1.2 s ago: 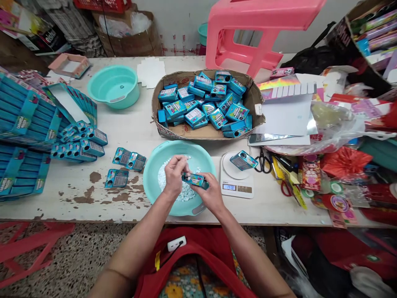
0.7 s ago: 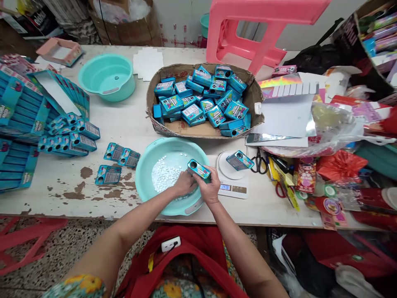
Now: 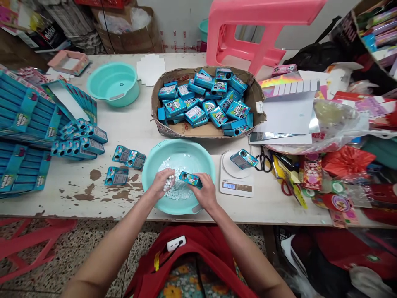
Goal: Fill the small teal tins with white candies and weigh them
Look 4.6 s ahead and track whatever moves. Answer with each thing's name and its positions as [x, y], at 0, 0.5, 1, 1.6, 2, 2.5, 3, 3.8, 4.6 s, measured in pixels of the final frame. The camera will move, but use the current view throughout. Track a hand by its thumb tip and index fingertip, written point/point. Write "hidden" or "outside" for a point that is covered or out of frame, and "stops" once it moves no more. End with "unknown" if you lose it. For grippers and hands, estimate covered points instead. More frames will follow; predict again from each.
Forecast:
small teal candy tin: [190, 180] [182, 185] [185, 183] [189, 182] [216, 201] [259, 207] [267, 206] [263, 208] [261, 213]
handful of white candies: [169, 182] [169, 177] [172, 176] [160, 172] [177, 185] hidden hidden hidden hidden
left hand: [176, 172]/[173, 178] [167, 161]/[168, 169] [171, 159]/[172, 168] [161, 158]/[163, 165] [183, 177]/[181, 179] [242, 159]/[240, 159] [247, 150]/[251, 150] [243, 147]/[243, 146] [242, 160]/[241, 162]
right hand: [190, 183]/[192, 175] [179, 190]/[181, 180] [181, 188]/[184, 179] [187, 188]/[192, 178] [214, 208]/[220, 195] [258, 211]/[263, 205] [267, 209]/[269, 204] [261, 210]/[265, 206] [260, 216]/[264, 212]

